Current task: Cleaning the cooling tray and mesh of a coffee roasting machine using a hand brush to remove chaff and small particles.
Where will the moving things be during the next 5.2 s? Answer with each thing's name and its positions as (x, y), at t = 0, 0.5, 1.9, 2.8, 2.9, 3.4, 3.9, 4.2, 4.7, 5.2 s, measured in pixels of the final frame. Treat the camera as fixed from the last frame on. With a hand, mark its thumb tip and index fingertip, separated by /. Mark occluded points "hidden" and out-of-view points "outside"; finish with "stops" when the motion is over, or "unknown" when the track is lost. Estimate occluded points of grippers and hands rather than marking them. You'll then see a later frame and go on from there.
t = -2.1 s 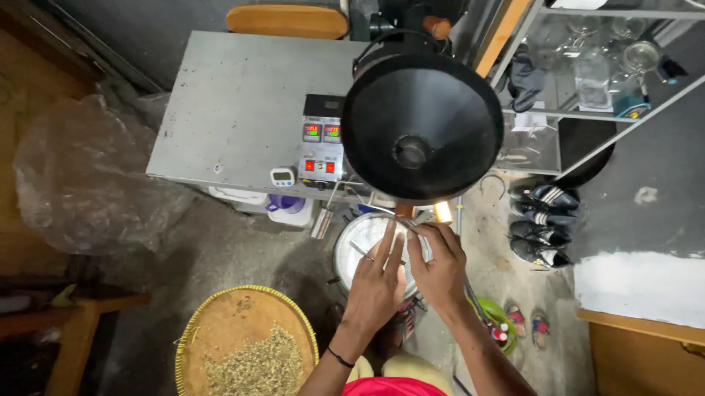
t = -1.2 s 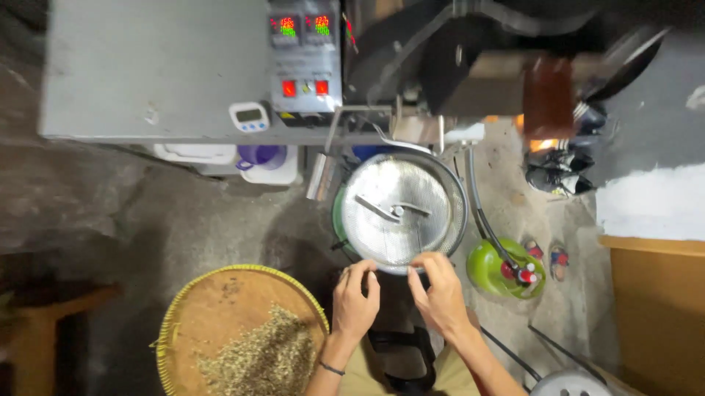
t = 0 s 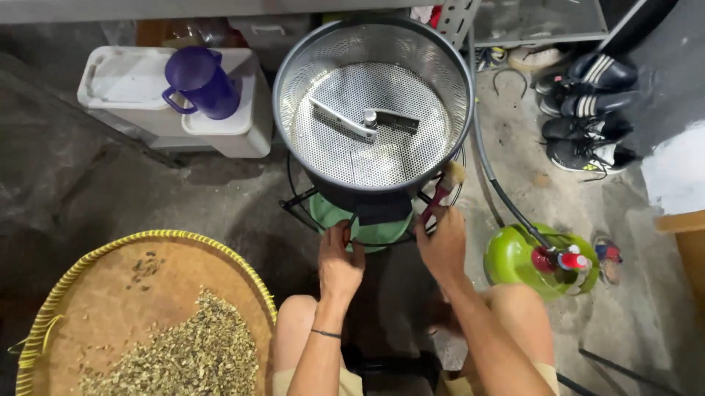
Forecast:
small brush with magenta handle: (442, 190) (449, 193) (396, 55) (407, 84) (422, 79) (342, 34) (290, 55) (307, 101) (335, 32) (409, 109)
left hand: (353, 241)/(349, 228) (351, 236)/(346, 230) (339, 116)/(338, 101) (335, 113)/(335, 99) (333, 108)/(334, 95) (269, 82)/(285, 59) (258, 92)/(279, 63) (261, 92)/(283, 65) (295, 98)/(304, 69) (296, 94)/(314, 76)
right hand: (424, 220)/(431, 214) (440, 221)/(442, 198) (396, 71)/(397, 67) (395, 96)/(404, 98) (402, 110)/(417, 111) (337, 37)/(338, 36) (284, 64)/(285, 64) (298, 112)/(299, 121) (350, 47)/(334, 36) (399, 113)/(422, 125)

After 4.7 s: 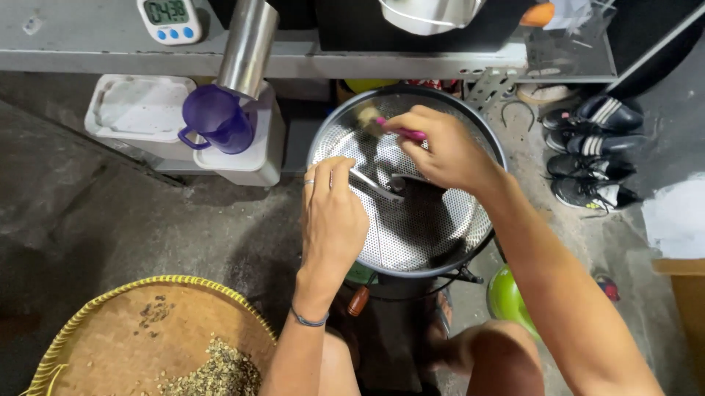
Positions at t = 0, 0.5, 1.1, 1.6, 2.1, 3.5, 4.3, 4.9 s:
small brush with magenta handle: (388, 125) (459, 205) (379, 199) (385, 201) (462, 205) (436, 342) (425, 329) (422, 332)
discharge flap lever with wooden handle: (358, 300) (358, 300) (358, 300) (358, 300) hidden (366, 313) (367, 316) (370, 318)
left hand: (344, 190)/(355, 162) (346, 188)/(365, 170) (319, 218)/(340, 197) (349, 222)/(363, 214) (346, 270)/(324, 248) (366, 322)/(360, 316) (367, 322)/(365, 318) (372, 325)/(370, 320)
right hand: (402, 141)/(386, 129) (449, 211)/(470, 221) (381, 202)/(368, 198) (370, 213)/(369, 221) (454, 206)/(453, 205) (445, 344)/(438, 338) (428, 337)/(424, 329) (424, 350)/(420, 339)

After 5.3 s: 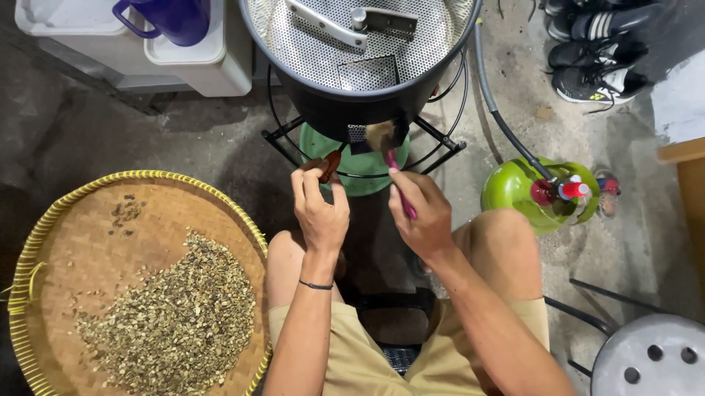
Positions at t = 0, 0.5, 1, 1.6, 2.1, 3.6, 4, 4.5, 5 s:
small brush with magenta handle: (393, 166) (395, 184) (389, 175) (406, 169) (395, 169) (385, 171) (406, 162) (386, 160) (393, 159)
right hand: (393, 185)/(387, 171) (400, 185)/(393, 179) (397, 186)/(386, 179) (411, 176)/(403, 169) (403, 181)/(394, 170) (394, 180)/(385, 171) (416, 170)/(409, 161) (394, 175)/(388, 162) (402, 173)/(394, 159)

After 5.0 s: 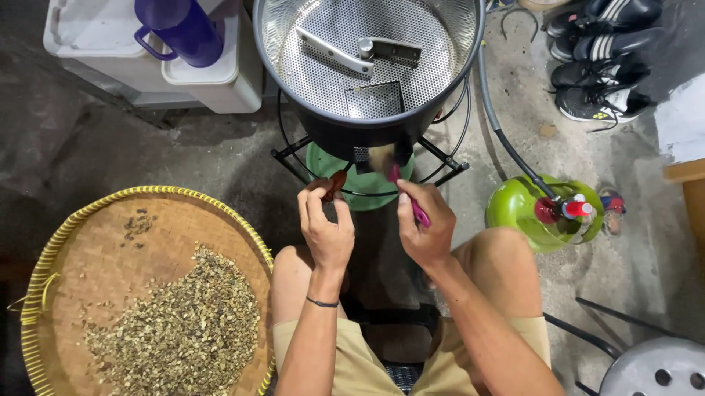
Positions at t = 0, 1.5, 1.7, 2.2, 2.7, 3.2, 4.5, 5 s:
small brush with magenta handle: (398, 181) (394, 186) (395, 197) (416, 200) (433, 199) (452, 131) (444, 136) (446, 135)
left hand: (335, 192)/(332, 185) (334, 190)/(330, 184) (334, 188)/(330, 185) (341, 204)/(337, 208) (341, 202)/(337, 199) (350, 200)/(344, 193) (350, 201)/(347, 195) (345, 205)/(341, 198)
right hand: (406, 195)/(398, 182) (402, 203)/(393, 192) (400, 203)/(392, 198) (426, 202)/(415, 197) (446, 195)/(438, 194) (446, 163)/(451, 133) (424, 177)/(439, 147) (419, 180)/(427, 164)

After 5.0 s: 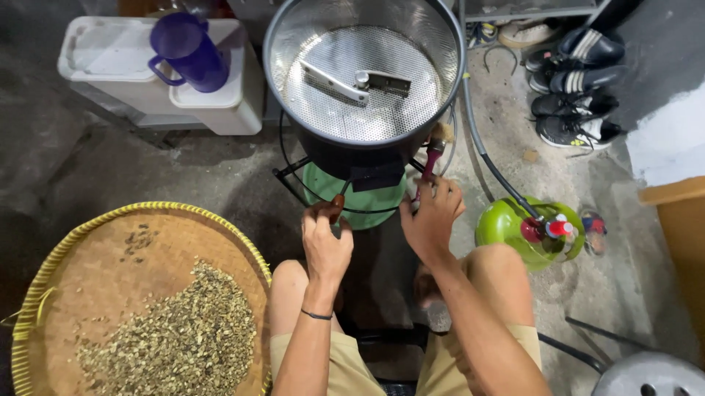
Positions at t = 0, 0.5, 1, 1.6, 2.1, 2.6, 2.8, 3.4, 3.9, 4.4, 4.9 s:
left hand: (342, 220)/(339, 213) (357, 235)/(348, 218) (363, 223)/(354, 196) (354, 223)/(349, 196) (351, 220)/(348, 195) (353, 223)/(348, 199) (346, 219)/(341, 198) outside unknown
right hand: (410, 197)/(418, 183) (400, 219)/(405, 197) (416, 201)/(416, 181) (413, 205)/(413, 187) (414, 203)/(413, 186) (409, 207)/(411, 199) (399, 213)/(399, 210) (233, 7)/(227, 11) unknown

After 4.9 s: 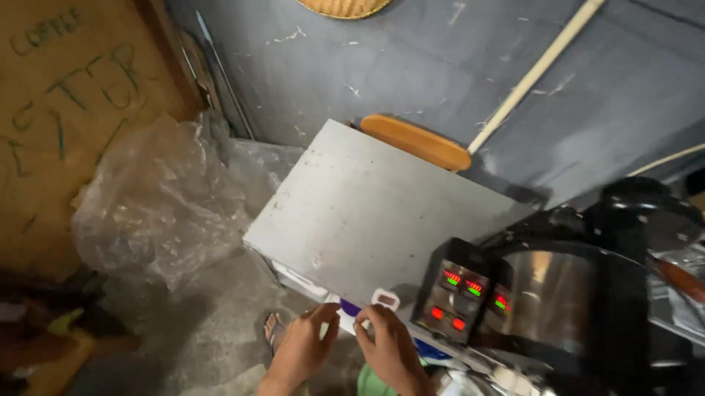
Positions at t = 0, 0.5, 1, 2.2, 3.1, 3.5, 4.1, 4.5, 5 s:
empty round woven bamboo tray: (344, 4) (344, 4) (344, 4) outside outside outside (300, 131) (296, 201) (314, 251)
left hand: (334, 320)/(340, 310) (242, 90)/(247, 81) outside outside outside outside (267, 105)/(268, 84) (242, 198)/(243, 204) (224, 240)/(238, 235)
right hand: (357, 326)/(361, 327) (268, 102)/(268, 99) outside outside outside outside (283, 96)/(284, 96) (265, 191)/(295, 205) (274, 325)/(308, 318)

